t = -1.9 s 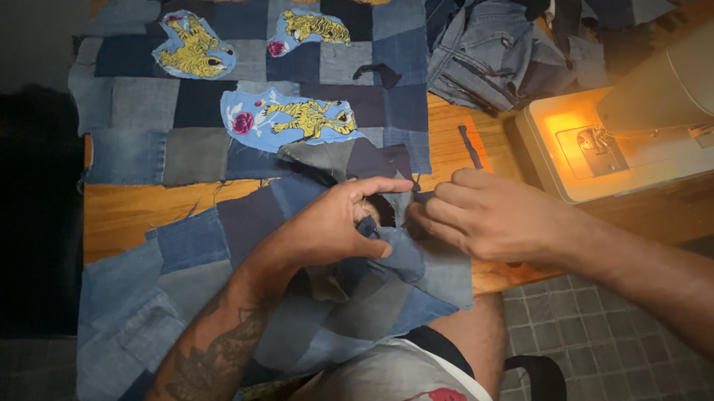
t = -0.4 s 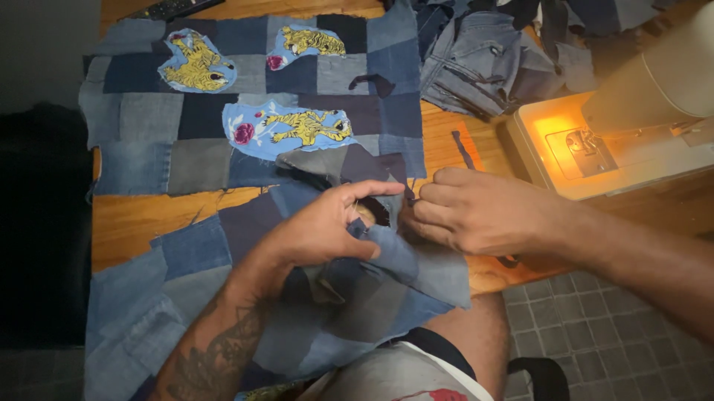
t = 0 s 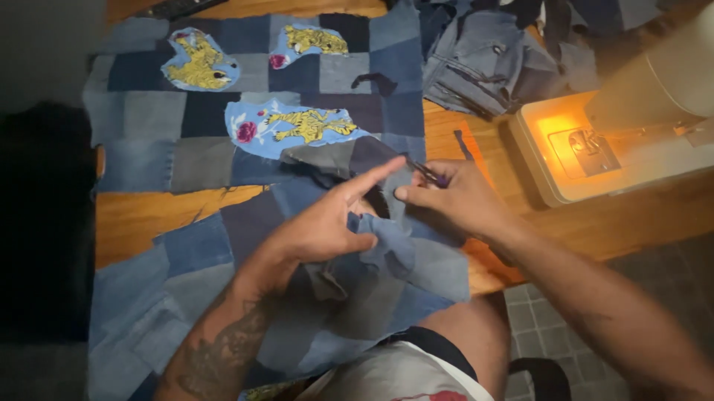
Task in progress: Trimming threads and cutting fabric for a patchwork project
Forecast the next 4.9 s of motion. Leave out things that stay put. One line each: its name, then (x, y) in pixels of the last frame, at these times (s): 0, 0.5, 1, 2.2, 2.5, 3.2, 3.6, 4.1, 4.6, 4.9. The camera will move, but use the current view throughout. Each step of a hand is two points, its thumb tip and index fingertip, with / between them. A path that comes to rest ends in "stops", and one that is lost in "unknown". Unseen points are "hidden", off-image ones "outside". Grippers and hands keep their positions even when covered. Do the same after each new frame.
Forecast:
plain denim patchwork panel: (299, 273) (302, 277) (294, 273) (280, 273) stops
purple thread snips: (428, 174) (448, 167) (440, 197) (423, 208) hidden hidden hidden hidden hidden hidden
left hand: (375, 245)/(397, 166) (415, 221)/(420, 206) (407, 233)/(424, 196) (403, 235)/(421, 201) (405, 235)/(425, 200) (403, 240)/(425, 196) (402, 241)/(427, 197) stops
right hand: (397, 198)/(414, 194) (429, 165)/(434, 176) (450, 209)/(446, 185) (453, 223)/(432, 201) (448, 221)/(426, 204) (444, 226)/(421, 198) (439, 230)/(424, 203) (435, 231)/(428, 208) (439, 225)/(435, 211) (437, 227)/(436, 214)

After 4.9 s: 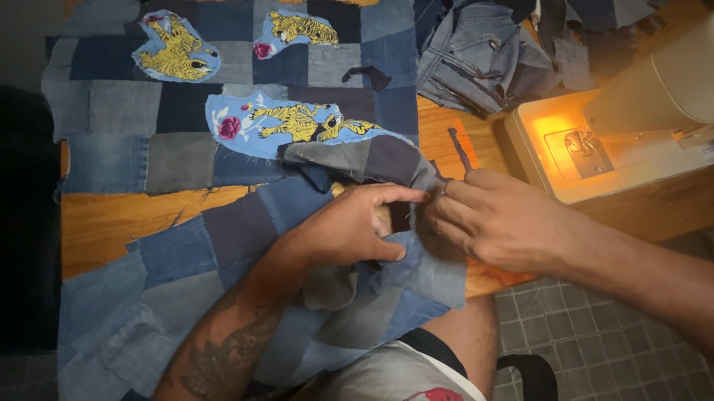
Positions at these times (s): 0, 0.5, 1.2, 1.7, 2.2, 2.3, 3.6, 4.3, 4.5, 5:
plain denim patchwork panel: (274, 277) (275, 277) (275, 276) (275, 277) (275, 274) (278, 274) (276, 270) (290, 260) stops
purple thread snips: hidden hidden hidden hidden hidden (426, 222) (469, 245) (442, 227) (442, 230) (447, 234)
left hand: (399, 252)/(426, 200) (398, 254)/(426, 199) (395, 255)/(429, 199) (396, 255)/(429, 200) (396, 256)/(429, 197) (398, 256)/(422, 198) (425, 242)/(438, 200) (424, 223)/(438, 182) stops
right hand: (438, 232)/(437, 218) (438, 232)/(440, 221) (435, 233)/(434, 218) (440, 231)/(429, 213) (449, 223)/(425, 206) (436, 235)/(435, 213) (451, 248)/(458, 233) (431, 230)/(445, 226) (433, 229)/(444, 225) (437, 232)/(449, 229)

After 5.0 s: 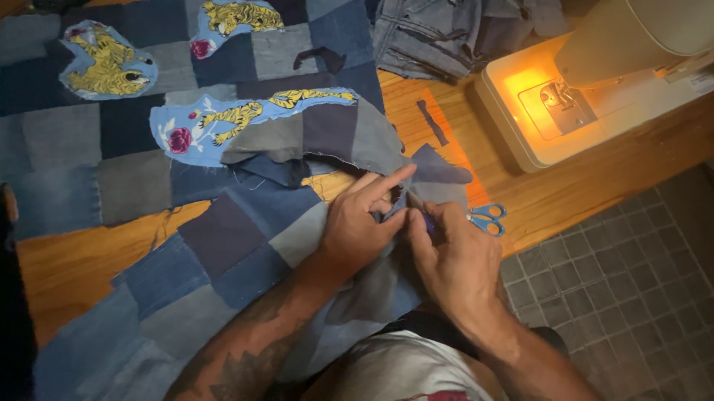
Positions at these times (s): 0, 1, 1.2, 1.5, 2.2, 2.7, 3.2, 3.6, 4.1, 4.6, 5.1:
purple thread snips: (425, 218) (426, 216) (424, 215) (426, 217) (429, 217) (428, 213) (429, 212) (431, 213) (428, 209) (444, 221) (460, 207)
left hand: (404, 210)/(413, 165) (402, 213)/(415, 162) (401, 214)/(414, 164) (402, 215)/(416, 163) (404, 215)/(416, 159) (404, 215)/(416, 162) (405, 216)/(414, 155) (403, 219)/(412, 153) (404, 218)/(412, 151) (415, 211)/(422, 176) (409, 189)/(412, 148)
right hand: (415, 217)/(427, 213) (414, 212)/(425, 208) (413, 212)/(425, 209) (414, 214)/(427, 212) (417, 213)/(431, 212) (416, 211)/(433, 210) (418, 211)/(433, 206) (418, 213)/(432, 206) (417, 207)/(431, 204) (431, 219)/(441, 210) (448, 198)/(453, 189)

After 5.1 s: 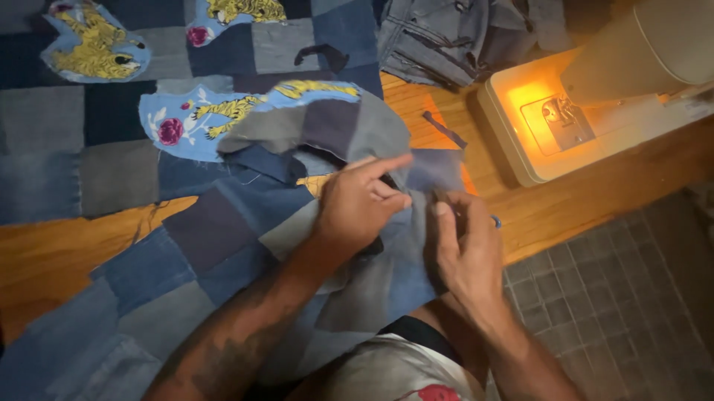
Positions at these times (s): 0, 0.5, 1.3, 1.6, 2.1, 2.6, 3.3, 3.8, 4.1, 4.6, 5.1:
purple thread snips: (455, 217) (417, 224) (415, 222) (413, 218) (411, 216) (410, 213) (413, 211) (432, 212) (443, 169) (434, 170) (424, 215)
left hand: (406, 195)/(411, 155) (393, 205)/(403, 161) (392, 207)/(404, 158) (395, 209)/(403, 157) (394, 207)/(401, 154) (396, 209)/(404, 154) (391, 212)/(402, 149) (394, 212)/(400, 146) (401, 221)/(406, 149) (408, 206)/(412, 186) (401, 208)/(412, 171)
right hand: (444, 207)/(449, 198) (404, 220)/(413, 210) (403, 221)/(410, 211) (402, 217)/(410, 208) (402, 219)/(408, 214) (400, 214)/(411, 211) (404, 214)/(417, 209) (418, 212)/(434, 195) (418, 175)/(422, 172) (419, 177)/(420, 184) (415, 225)/(423, 216)

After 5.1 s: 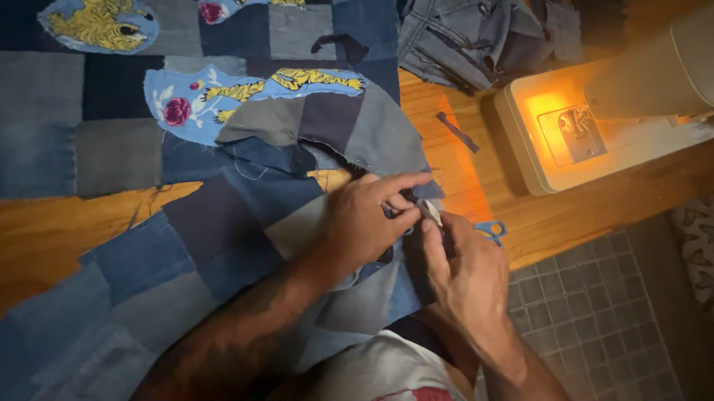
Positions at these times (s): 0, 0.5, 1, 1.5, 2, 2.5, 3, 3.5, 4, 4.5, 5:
purple thread snips: (434, 217) (431, 216) (434, 218) (435, 213) (434, 211) (434, 208) (431, 206) (432, 204) (433, 203) (465, 201) (464, 144)
left hand: (414, 208)/(429, 172) (415, 213)/(432, 178) (413, 216)/(433, 175) (414, 215)/(432, 172) (413, 214)/(432, 170) (412, 216)/(430, 166) (410, 214)/(427, 163) (408, 218)/(422, 157) (407, 216)/(423, 151) (409, 217)/(421, 145) (412, 230)/(441, 185)
right hand: (425, 227)/(433, 218) (426, 223)/(433, 218) (425, 224)/(435, 224) (429, 222)/(434, 226) (430, 218)/(433, 225) (430, 218)/(436, 227) (430, 216)/(439, 224) (432, 216)/(439, 222) (431, 213)/(438, 220) (436, 195)/(461, 196) (437, 152)/(441, 156)

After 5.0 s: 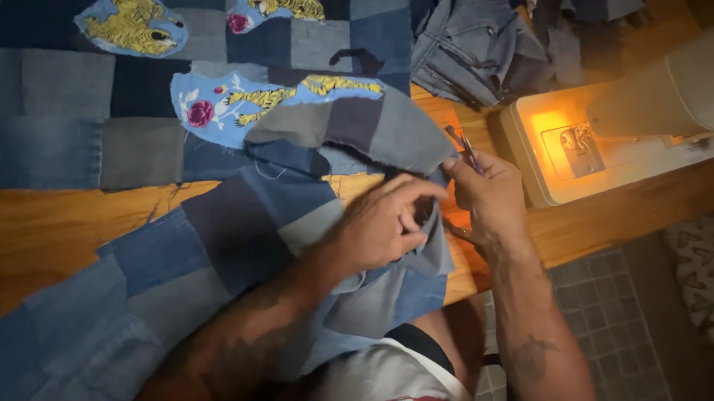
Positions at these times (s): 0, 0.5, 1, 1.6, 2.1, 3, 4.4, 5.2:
purple thread snips: (472, 156) (459, 180) (431, 221) (429, 221) (428, 217) (432, 217) stops
left hand: (420, 236)/(450, 193) (425, 211)/(433, 194) (416, 213)/(437, 186) (418, 212)/(438, 184) (417, 214)/(437, 186) (418, 215)/(437, 177) (414, 217)/(435, 168) (410, 215)/(434, 166)
right hand: (446, 162)/(449, 166) (453, 181)/(453, 168) (427, 232)/(439, 229) (427, 229)/(436, 234) (426, 224)/(436, 231) (431, 226)/(442, 233) (430, 223)/(441, 228) (428, 221)/(442, 225)

